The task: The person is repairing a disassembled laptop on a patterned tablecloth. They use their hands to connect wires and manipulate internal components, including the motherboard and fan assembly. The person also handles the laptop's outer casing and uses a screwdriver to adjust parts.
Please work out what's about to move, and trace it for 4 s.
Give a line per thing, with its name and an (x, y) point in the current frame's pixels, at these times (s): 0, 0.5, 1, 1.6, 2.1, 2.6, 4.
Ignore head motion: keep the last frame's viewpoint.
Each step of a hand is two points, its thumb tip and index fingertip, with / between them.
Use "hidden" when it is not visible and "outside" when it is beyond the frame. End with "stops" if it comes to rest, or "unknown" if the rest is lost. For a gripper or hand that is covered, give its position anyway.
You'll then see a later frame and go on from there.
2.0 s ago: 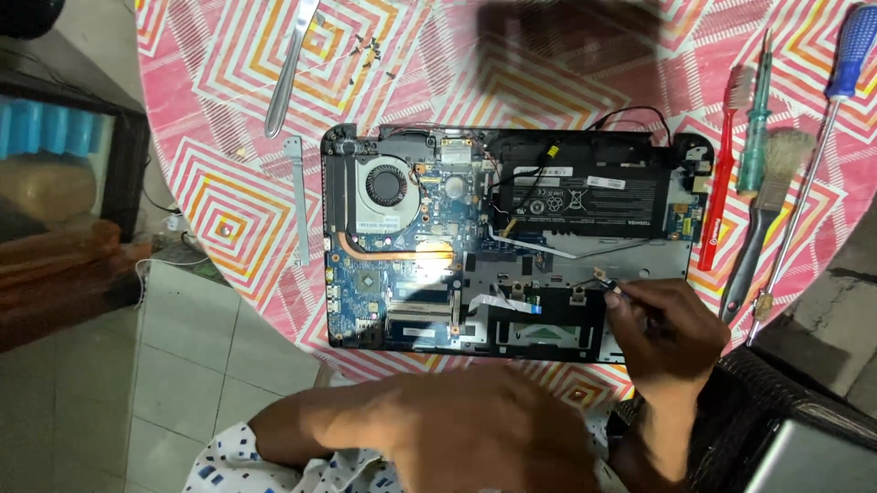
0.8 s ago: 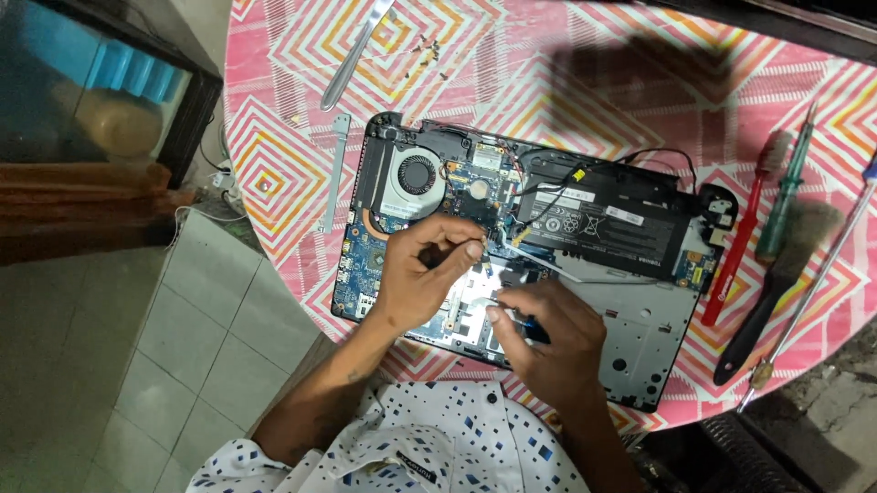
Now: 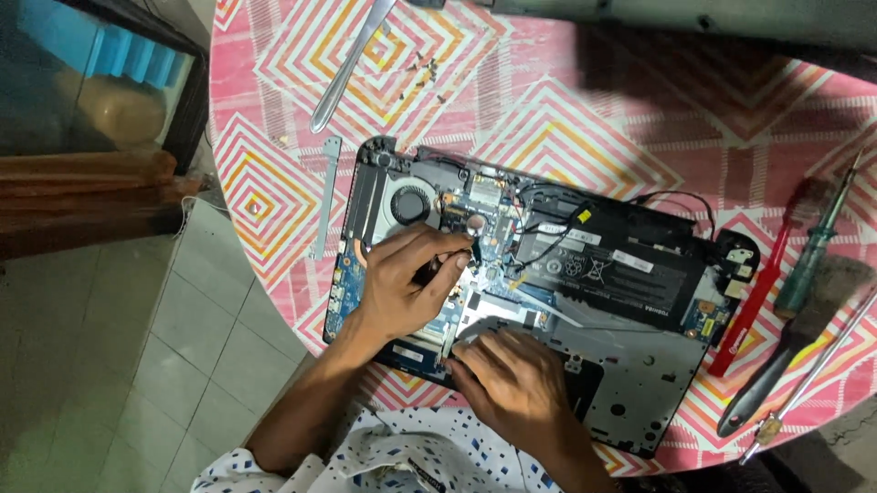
thin black cable with connector: (474, 255) (464, 239) (462, 240) (461, 245) (465, 236) (466, 248) (377, 251)
left hand: (464, 255)/(468, 247) (459, 238)/(463, 230) (456, 245)/(464, 241) (460, 242)/(464, 238) (456, 242)/(468, 227) (456, 249)/(466, 240) (378, 254)/(380, 237)

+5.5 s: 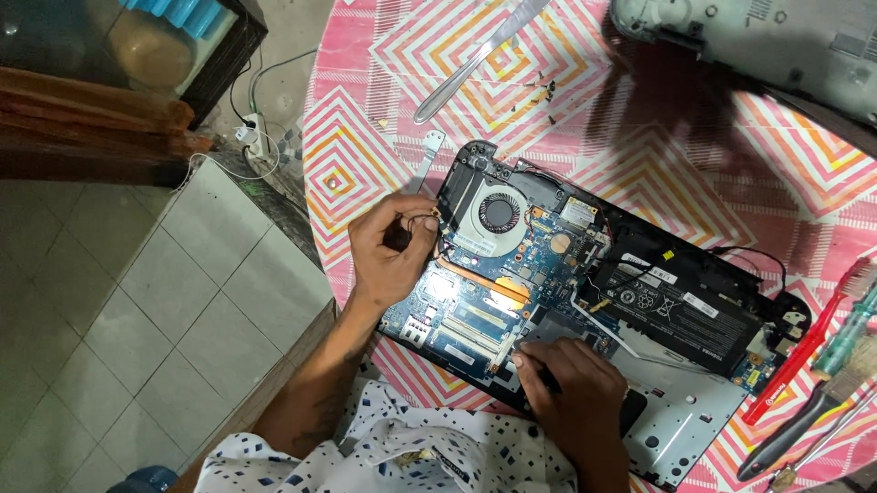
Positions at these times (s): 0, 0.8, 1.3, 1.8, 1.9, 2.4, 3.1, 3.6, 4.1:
thin black cable with connector: (430, 216) (414, 215) (417, 216) (445, 239) (460, 247) (587, 355) (641, 424) (627, 400) (642, 390)
left hand: (429, 215)/(434, 205) (414, 211)/(414, 201) (416, 212)/(417, 201) (442, 233)/(444, 230) (456, 244)/(457, 241) (581, 341)/(592, 351) (676, 443)/(722, 368) (652, 435)/(702, 350) (652, 413)/(679, 363)
right hand: (521, 354)/(522, 350) (521, 352)/(523, 353) (524, 350)/(522, 350) (525, 355)/(526, 357) (529, 362)/(533, 369) (581, 368)/(590, 360) (630, 422)/(630, 414) (627, 411)/(633, 402) (643, 399)/(650, 394)

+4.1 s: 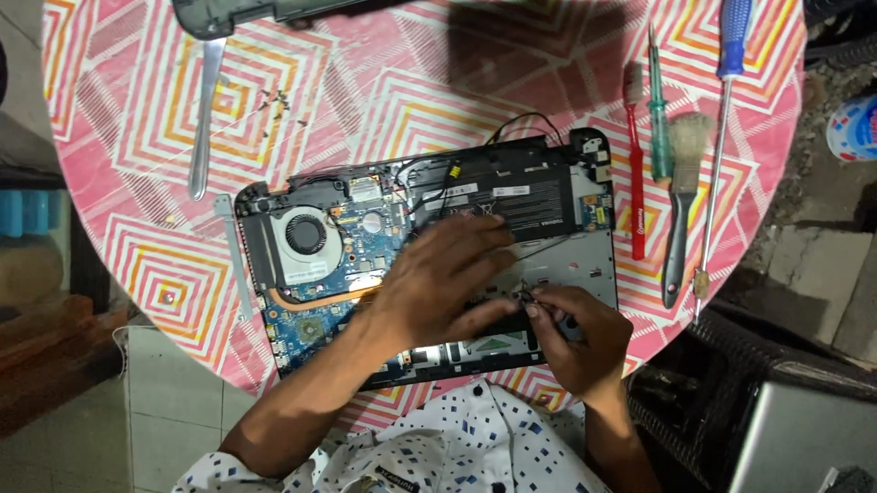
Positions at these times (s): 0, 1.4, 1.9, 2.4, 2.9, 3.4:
thin black cable with connector: (529, 297) (574, 208) (551, 192) (553, 186) (546, 180) (548, 177)
left hand: (522, 318)/(522, 260) (474, 262)/(484, 248) (473, 264)/(484, 251) stops
right hand: (534, 304)/(536, 296) (587, 215)/(584, 216) (568, 183)/(566, 185) (574, 181)/(574, 181) (568, 179)/(565, 174) (569, 178)/(565, 170)

